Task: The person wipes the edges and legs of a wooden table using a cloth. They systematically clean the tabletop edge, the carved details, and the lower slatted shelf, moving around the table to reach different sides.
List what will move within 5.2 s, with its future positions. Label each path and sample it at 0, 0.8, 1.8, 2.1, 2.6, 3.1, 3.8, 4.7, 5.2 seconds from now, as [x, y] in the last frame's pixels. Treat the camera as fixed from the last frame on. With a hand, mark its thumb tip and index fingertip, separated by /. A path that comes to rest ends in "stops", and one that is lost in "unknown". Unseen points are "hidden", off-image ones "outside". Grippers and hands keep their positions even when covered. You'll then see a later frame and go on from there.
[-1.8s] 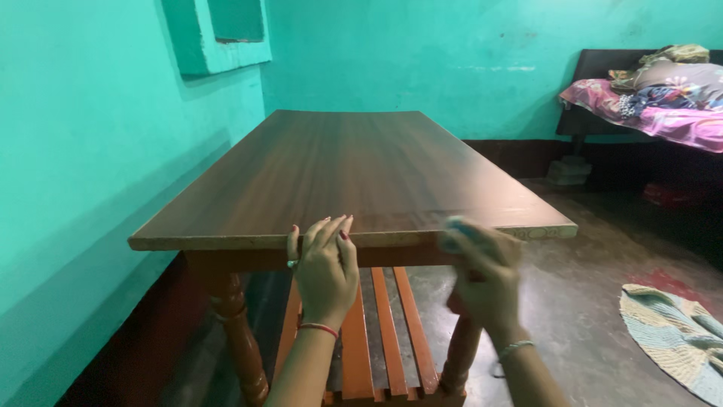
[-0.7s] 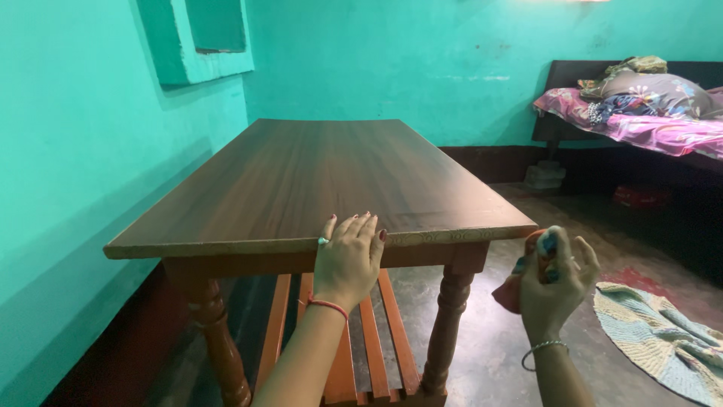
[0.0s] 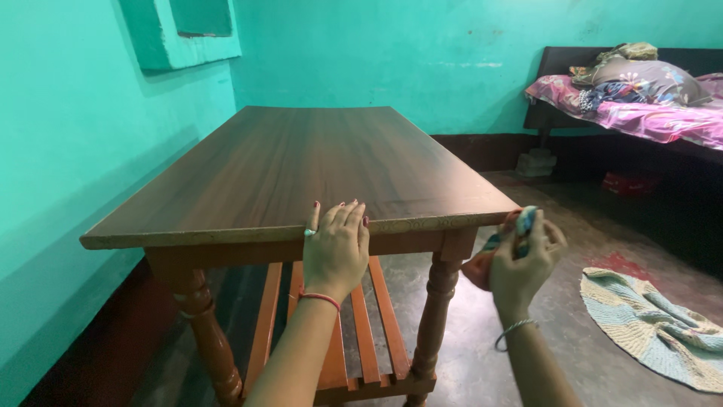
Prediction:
multicolored cleaning cloth: [505, 243] [469, 248] [473, 241] [459, 256] [466, 241] [473, 248] [455, 256] [334, 278] [404, 251]
left hand: [364, 220]/[363, 206] [366, 221]/[363, 206] [369, 221]/[367, 206] [371, 221]/[369, 206] [371, 219]/[368, 204] [372, 219]/[368, 204] [345, 244]/[338, 215] [320, 245]/[307, 222] [330, 237]/[307, 219]
right hand: [505, 230]/[526, 211] [468, 242]/[478, 217] [468, 242]/[490, 222] [444, 278]/[463, 244] [450, 255]/[468, 223] [464, 258]/[492, 231] [449, 260]/[476, 239] [340, 291]/[348, 261] [392, 266]/[409, 238]

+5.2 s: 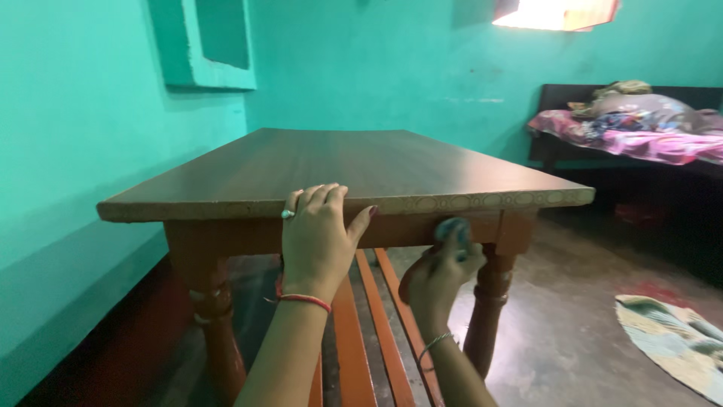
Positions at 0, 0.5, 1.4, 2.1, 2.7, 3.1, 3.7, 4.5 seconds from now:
multicolored cleaning cloth: [446, 241] [479, 247] [319, 251] [353, 240] [238, 256] [215, 256] [216, 267] [220, 289]
left hand: [372, 209]/[343, 192] [362, 206]/[340, 191] [320, 256]/[298, 217] [366, 272]/[365, 236] [283, 260]/[292, 224] [250, 283]/[200, 248] [265, 249]/[219, 231] [254, 302]/[220, 285]
right hand: [433, 259]/[452, 225] [475, 253]/[506, 219] [315, 266]/[319, 241] [398, 194]/[390, 185] [397, 202]/[387, 191] [395, 211]/[391, 193] stops

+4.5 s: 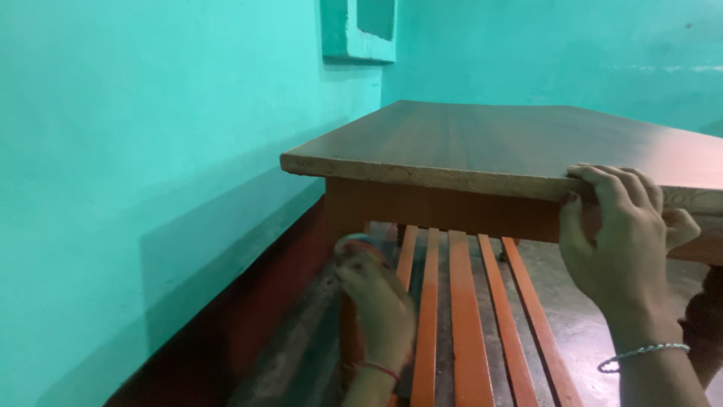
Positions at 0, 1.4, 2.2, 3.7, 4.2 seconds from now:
multicolored cleaning cloth: [357, 251] [347, 240] [359, 239] [670, 319] [685, 319]
left hand: [386, 270]/[357, 248] [391, 263]/[358, 232] [370, 254]/[350, 220] [655, 286]/[658, 270] [674, 284]/[682, 269]
right hand: [576, 202]/[579, 176] [578, 200]/[594, 182] [585, 285]/[623, 221] outside outside

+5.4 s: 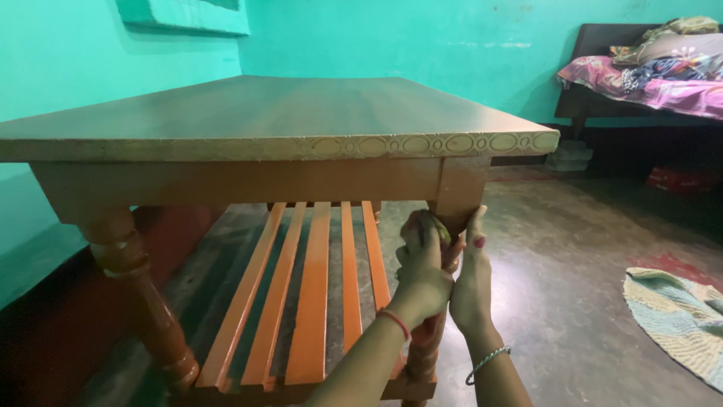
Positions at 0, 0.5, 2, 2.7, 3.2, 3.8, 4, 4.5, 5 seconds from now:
multicolored cleaning cloth: [434, 235] [427, 179] [450, 231] [430, 237] [425, 255] [422, 273] [428, 277] [459, 289] [447, 247]
left hand: [453, 268]/[422, 208] [468, 214]/[504, 181] [473, 240]/[462, 221] [449, 272]/[455, 249] [420, 267]/[418, 223] [467, 249]/[461, 222] [469, 253]/[451, 217] [459, 320]/[455, 257] [458, 273]/[479, 232]
right hand: [481, 236]/[482, 205] [514, 243]/[469, 228] [512, 261]/[447, 255] [506, 260]/[448, 249] [505, 258]/[451, 243] [500, 256]/[449, 233] [498, 258]/[448, 234] [500, 267]/[448, 246] [508, 264]/[446, 245]

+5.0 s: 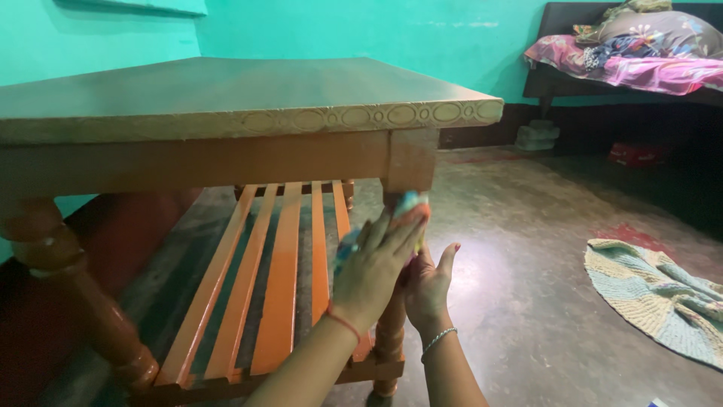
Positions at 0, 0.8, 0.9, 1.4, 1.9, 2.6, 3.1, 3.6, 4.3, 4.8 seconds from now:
multicolored cleaning cloth: [393, 226] [381, 234] [388, 240] [377, 227] [353, 243] [397, 250] [393, 253] [455, 212] [382, 251] [393, 267]
left hand: [405, 252]/[423, 210] [410, 258]/[420, 219] [454, 252]/[427, 201] [409, 261]/[428, 227] [373, 271]/[383, 258] [431, 247]/[403, 232] [417, 240]/[383, 220] [459, 255]/[473, 217] [397, 285]/[410, 265] [385, 244]/[373, 216]

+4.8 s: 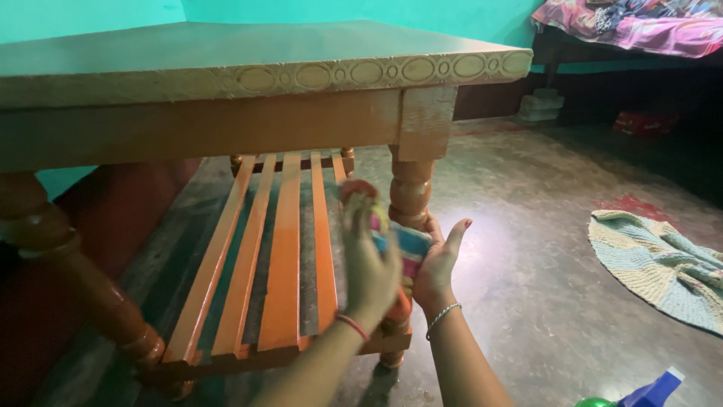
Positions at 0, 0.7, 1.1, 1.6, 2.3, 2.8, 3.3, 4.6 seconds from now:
multicolored cleaning cloth: [398, 249] [404, 253] [398, 281] [389, 214] [392, 277] [416, 281] [447, 250] [406, 329]
left hand: [389, 225]/[375, 196] [426, 241]/[391, 222] [415, 284]/[379, 255] [421, 252]/[435, 218] [412, 310]/[423, 294] [424, 283]/[407, 267] [392, 266]/[384, 248] [363, 307]/[355, 285]
right hand: [469, 222]/[412, 207] [465, 223]/[418, 205] [444, 244]/[402, 242] [463, 247]/[403, 253] [453, 240]/[407, 245] [441, 273]/[415, 265] [478, 218]/[471, 204] [430, 293]/[435, 283]

